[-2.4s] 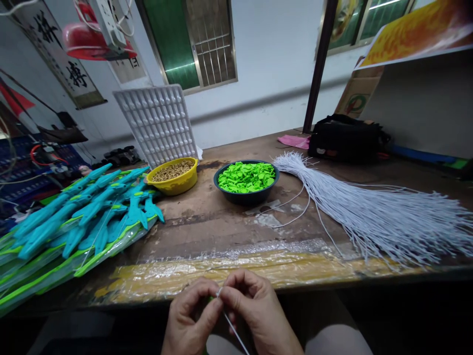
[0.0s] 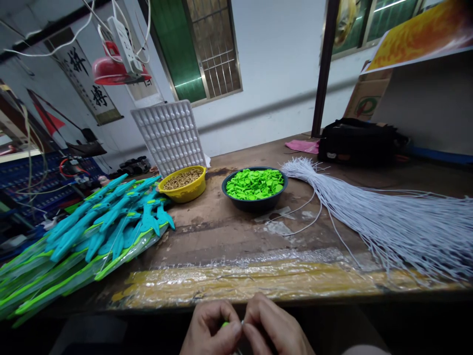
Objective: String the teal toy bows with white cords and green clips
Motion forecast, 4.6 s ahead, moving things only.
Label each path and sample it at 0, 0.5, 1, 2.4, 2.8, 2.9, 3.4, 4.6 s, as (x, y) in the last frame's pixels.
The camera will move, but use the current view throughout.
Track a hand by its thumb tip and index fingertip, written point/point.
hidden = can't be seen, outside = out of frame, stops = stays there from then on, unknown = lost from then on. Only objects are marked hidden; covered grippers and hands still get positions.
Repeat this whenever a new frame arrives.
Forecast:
teal and green toy bow: (225, 326) outside outside hidden outside outside outside (254, 304)
white cord: (242, 323) (242, 339) outside hidden hidden hidden (249, 314) (193, 291)
green hexagonal clip: hidden hidden hidden hidden hidden hidden (251, 177) (261, 322)
left hand: (241, 323)/(232, 340) (244, 352)/(241, 354) (240, 330)/(238, 347) unknown

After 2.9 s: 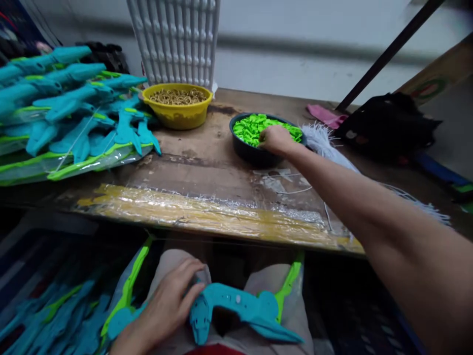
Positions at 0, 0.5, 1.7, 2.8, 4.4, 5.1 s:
teal and green toy bow: (202, 308) (201, 335) (268, 246) (261, 261) (122, 188) (199, 203)
white cord: hidden (231, 242) (198, 221) (177, 244) (186, 170) (256, 213)
green hexagonal clip: hidden (277, 119) (291, 269) (275, 262) hidden hidden
left hand: (200, 289)/(207, 272) (217, 331)/(218, 309) (278, 253)/(268, 223) (282, 265)/(260, 226) (96, 193)/(150, 183) (189, 200)/(217, 212)
right hand: (256, 144)/(258, 142) (280, 122)/(276, 118) (321, 292)/(300, 289) (311, 314)/(277, 277) (255, 135)/(259, 132) (272, 150)/(267, 155)

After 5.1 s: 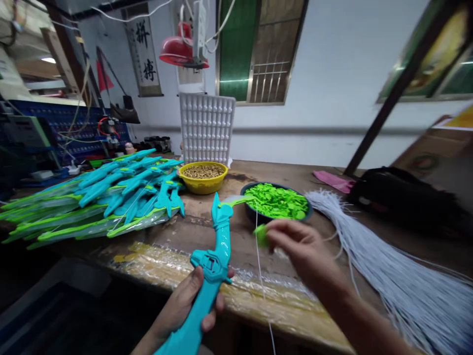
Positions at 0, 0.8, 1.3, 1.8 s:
teal and green toy bow: (212, 268) (255, 330) (246, 329) (247, 340)
white cord: (262, 286) (371, 322) (362, 332) (332, 288)
green hexagonal clip: (261, 235) (265, 327) (251, 325) (248, 353)
left hand: (205, 264)/(228, 280) (245, 319)/(271, 342) (244, 324)/(258, 320) outside/(252, 333)
right hand: (267, 227)/(267, 229) (276, 346)/(264, 329) (271, 347)/(251, 334) outside/(276, 286)

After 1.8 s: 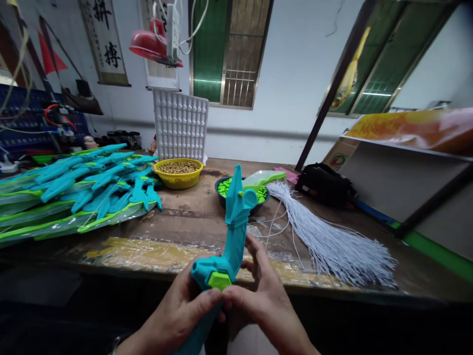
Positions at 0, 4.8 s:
left hand: (220, 287)/(222, 273) outside/(224, 338)
right hand: (225, 285)/(238, 240) (254, 317)/(249, 308)

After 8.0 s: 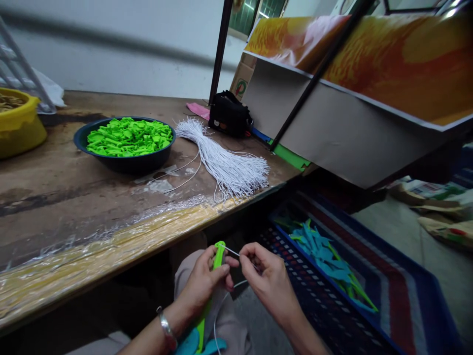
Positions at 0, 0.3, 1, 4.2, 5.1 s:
teal and green toy bow: (198, 340) (198, 344) (219, 261) hidden hidden
white cord: (225, 296) (225, 309) (215, 334) hidden hidden
right hand: (240, 255)/(238, 264) (231, 256)/(225, 262) (230, 254)/(225, 262) unknown

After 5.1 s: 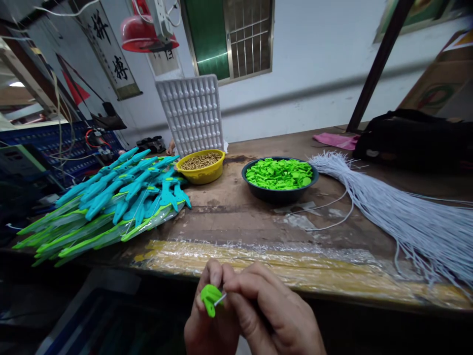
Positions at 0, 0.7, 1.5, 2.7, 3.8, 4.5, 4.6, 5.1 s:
teal and green toy bow: (211, 299) (218, 292) (239, 271) (259, 322) (249, 308) (246, 307) (246, 312) (251, 317)
white cord: (220, 300) (220, 302) hidden (284, 330) (275, 327) (271, 325) (269, 324) (266, 323)
left hand: (203, 294)/(214, 290) (217, 285)/(219, 285) (238, 272)/(238, 255) (262, 280)/(255, 289) (261, 286)/(254, 290) (265, 284)/(254, 293) (261, 282)/(252, 294) (261, 283)/(254, 296)
right hand: (233, 296)/(219, 296) (232, 295)/(220, 295) (254, 274)/(239, 273) (257, 289)/(269, 289) (271, 284)/(272, 297) (270, 280)/(267, 290) (271, 282)/(268, 294) (275, 292)/(274, 303)

